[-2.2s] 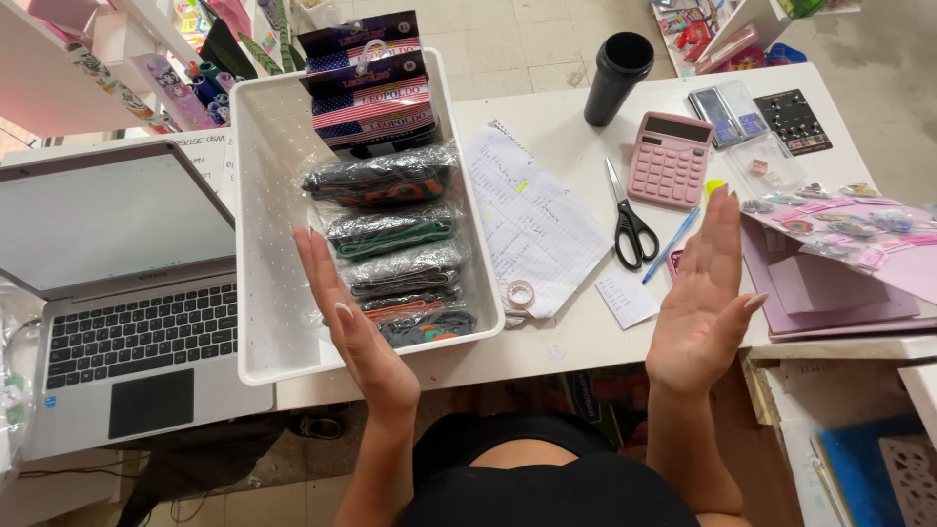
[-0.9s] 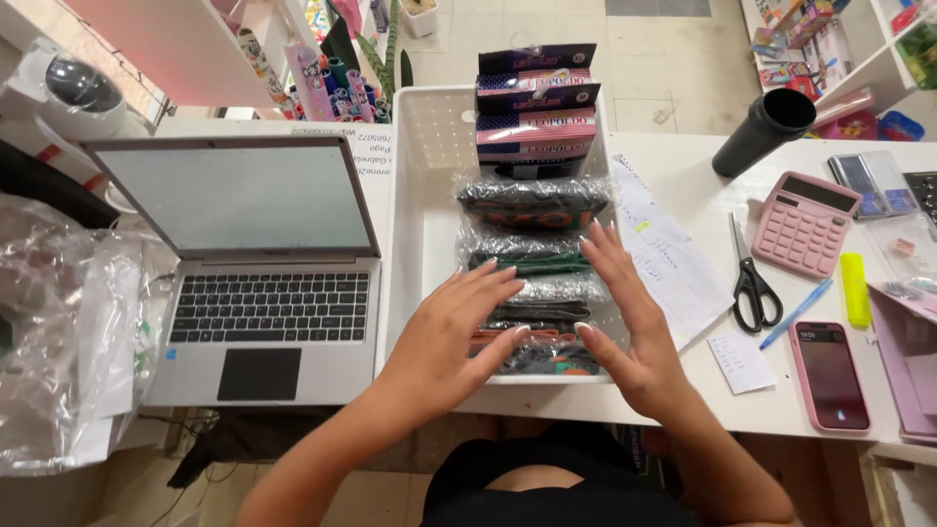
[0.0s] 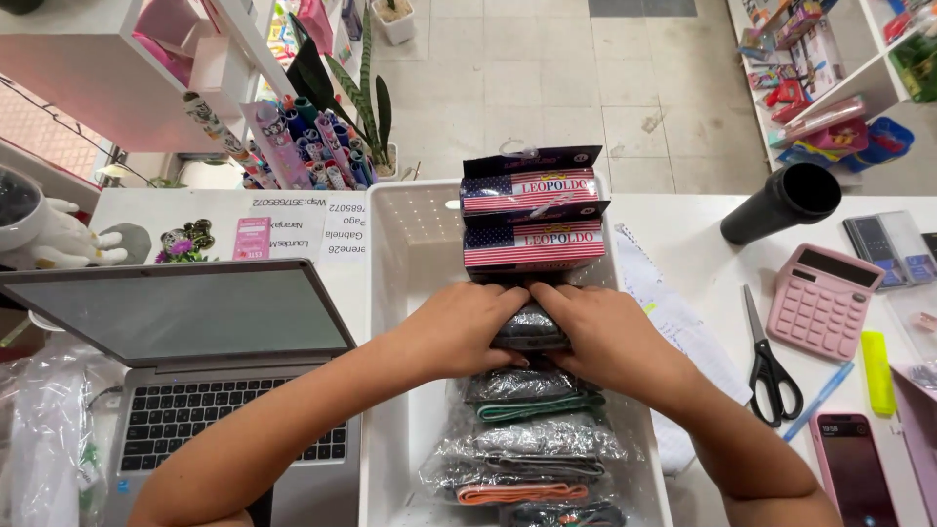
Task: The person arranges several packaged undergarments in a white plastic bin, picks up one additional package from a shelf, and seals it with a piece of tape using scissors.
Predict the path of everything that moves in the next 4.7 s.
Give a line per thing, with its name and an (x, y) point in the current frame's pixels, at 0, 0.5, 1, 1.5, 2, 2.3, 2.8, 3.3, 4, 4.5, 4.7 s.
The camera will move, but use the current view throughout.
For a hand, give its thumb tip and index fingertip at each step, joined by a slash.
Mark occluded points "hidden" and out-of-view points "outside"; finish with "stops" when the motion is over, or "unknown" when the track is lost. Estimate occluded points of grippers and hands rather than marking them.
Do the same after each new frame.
flag-print Leopoldo underwear pack: (533, 242) (533, 242) (541, 269) (542, 260) (533, 263) (528, 251) stops
bagged black underwear with orange lettering: (530, 325) (539, 369) (527, 355) (535, 355) (535, 355) (532, 355) (529, 297) (546, 319) (552, 294) (529, 299) (529, 299)
bagged green underwear: (533, 397) (533, 397) (533, 397) (533, 397) (533, 397) (533, 397) (533, 397) (516, 409) (537, 377) (533, 362) (531, 363)
left hand: (512, 362)/(518, 303) (529, 399)/(521, 362) (492, 311)/(525, 229) (510, 290)/(524, 223) (533, 313)/(452, 241) (523, 399)/(500, 309) (499, 325)/(498, 282) (497, 316)/(499, 278) (493, 321)/(517, 276) (488, 378)/(497, 326) (502, 391)/(506, 329)
right hand: (559, 356)/(539, 298) (577, 396)/(556, 351) (554, 384)/(549, 318) (567, 289)/(584, 204) (573, 299)/(631, 205) (569, 398)/(561, 336) (561, 310)/(560, 265) (550, 431)/(543, 380) (573, 381)/(563, 346) (559, 404)/(547, 334) (572, 374)/(550, 324)

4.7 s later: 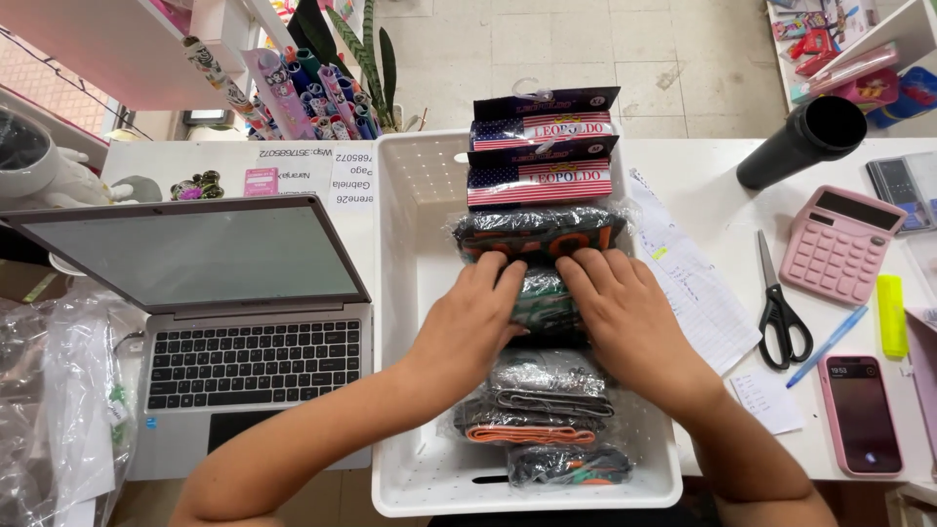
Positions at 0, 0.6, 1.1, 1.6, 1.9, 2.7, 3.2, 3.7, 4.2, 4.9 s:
bagged green underwear: (542, 300) (544, 302) (559, 312) stops
bagged underwear with orange waistband: (530, 426) (530, 426) (530, 426) (530, 426) (530, 426) (557, 429) (562, 413) (560, 416) (569, 433) (568, 429)
left hand: (512, 329)/(517, 266) (546, 344)/(498, 239) (513, 363)/(453, 287) (525, 403)/(498, 369) (525, 385)/(497, 345) (484, 423)/(511, 400) (512, 418)/(549, 385) (516, 434)/(538, 388) (538, 462)/(534, 457) (524, 461)/(511, 419)
right hand: (583, 313)/(561, 262) (576, 325)/(585, 228) (570, 342)/(575, 254) (586, 398)/(570, 357) (600, 359)/(592, 333) (583, 432)/(575, 387) (590, 429)/(572, 388) (600, 428)/(588, 403) (591, 485)/(566, 440) (587, 434)/(573, 369)

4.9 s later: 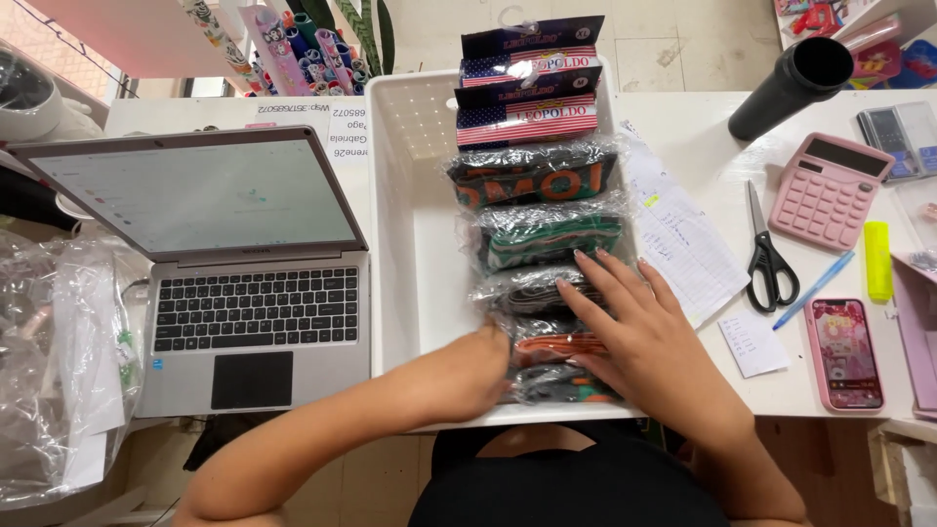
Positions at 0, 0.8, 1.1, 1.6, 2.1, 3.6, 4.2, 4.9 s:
left hand: (514, 387)/(503, 352) (485, 361)/(482, 282) (492, 380)/(519, 321) (526, 375)/(515, 305) (513, 258)/(473, 183) (509, 454)/(505, 384) outside outside
right hand: (573, 352)/(559, 286) (559, 348)/(570, 254) (556, 348)/(570, 253) (563, 346)/(577, 254) (559, 316)/(589, 215) (502, 466)/(537, 371) outside outside

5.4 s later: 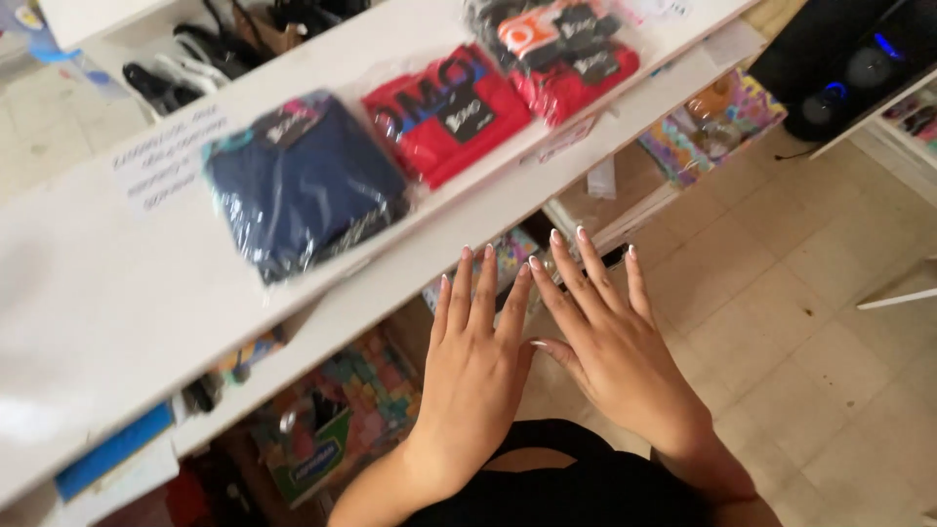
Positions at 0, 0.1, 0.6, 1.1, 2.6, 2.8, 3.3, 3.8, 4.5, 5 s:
clear UOMO underwear multipack, gray, black and red: (553, 44) (553, 44) (553, 44) (553, 44) (573, 45) (567, 76) (456, 333) outside outside outside
left hand: (527, 336)/(529, 268) (528, 297)/(531, 232) (561, 139)/(570, 69) (565, 47)/outside (608, 45)/(506, 42) (620, 69)/(495, 77) (518, 403)/(366, 427) outside outside outside
right hand: (532, 343)/(529, 264) (533, 303)/(534, 224) (566, 146)/(567, 66) (567, 41)/outside (631, 101)/(642, 38) (633, 128)/(640, 69) (530, 350)/(500, 259) outside outside outside

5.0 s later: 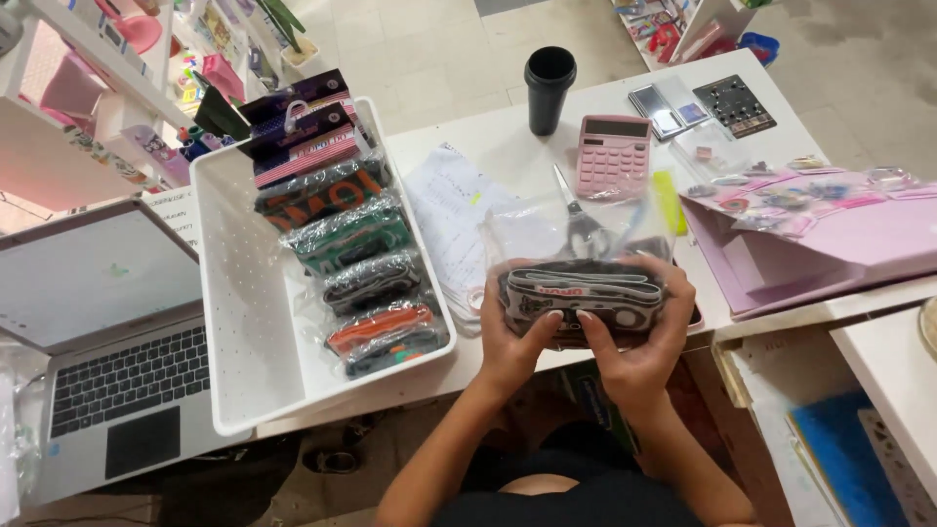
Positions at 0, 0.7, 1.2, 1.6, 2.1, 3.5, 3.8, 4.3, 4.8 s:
clear UOMO underwear multipack, gray, black and red: (580, 297) (492, 234) (502, 186) (495, 211) (500, 220) (501, 217) (499, 222) (495, 226) (494, 229)
left hand: (559, 312)/(527, 262) (485, 246)/(448, 218) (493, 187)/(475, 179) (482, 255)/(483, 254) (507, 265)/(506, 263) (484, 238)/(492, 252) (472, 239)/(482, 258) (466, 242)/(472, 255) (464, 237)/(472, 254)
right hand: (579, 309)/(648, 258) (494, 234)/(525, 183) (509, 191)/(529, 159) (528, 259)/(534, 263) (548, 255)/(545, 239) (551, 228)/(550, 215) (548, 224)/(542, 215) (543, 218)/(548, 206) (542, 223)/(557, 207)

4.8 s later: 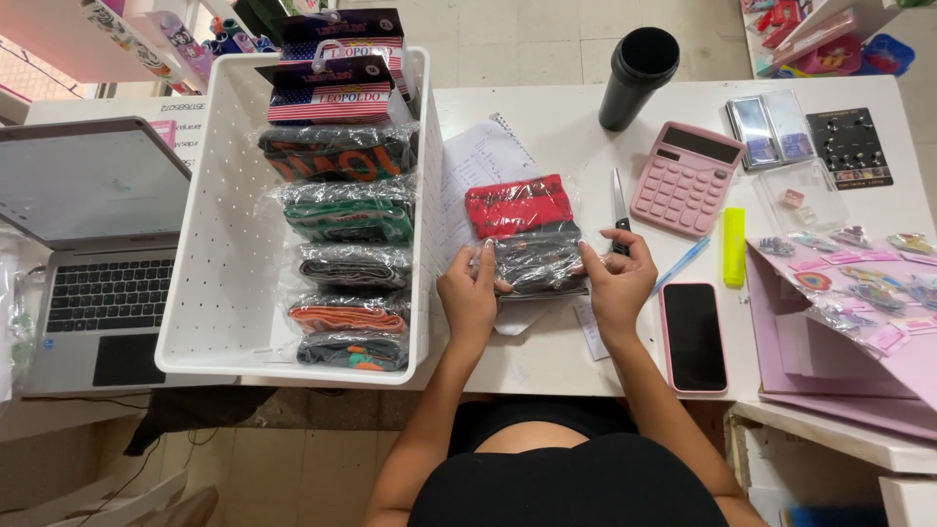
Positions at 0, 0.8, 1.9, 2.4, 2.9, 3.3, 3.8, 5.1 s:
clear UOMO underwear multipack, gray, black and red: (526, 236) (519, 229) (515, 220) (515, 220) (510, 228) (510, 228) (510, 228) hidden
small roll of clear tape: hidden hidden hidden hidden (492, 289) (502, 302) (490, 373) outside
left hand: (490, 245)/(495, 264) (487, 251)/(463, 247) (484, 308)/(476, 288) (486, 321)/(480, 300) (499, 289)/(493, 275) (512, 302)/(514, 290) (480, 402)/(484, 391) outside
right hand: (581, 246)/(602, 233) (514, 282)/(506, 251) (486, 299)/(466, 274) (482, 298)/(469, 291) (496, 293)/(485, 276) (503, 302)/(503, 296) (515, 405)/(501, 372) outside

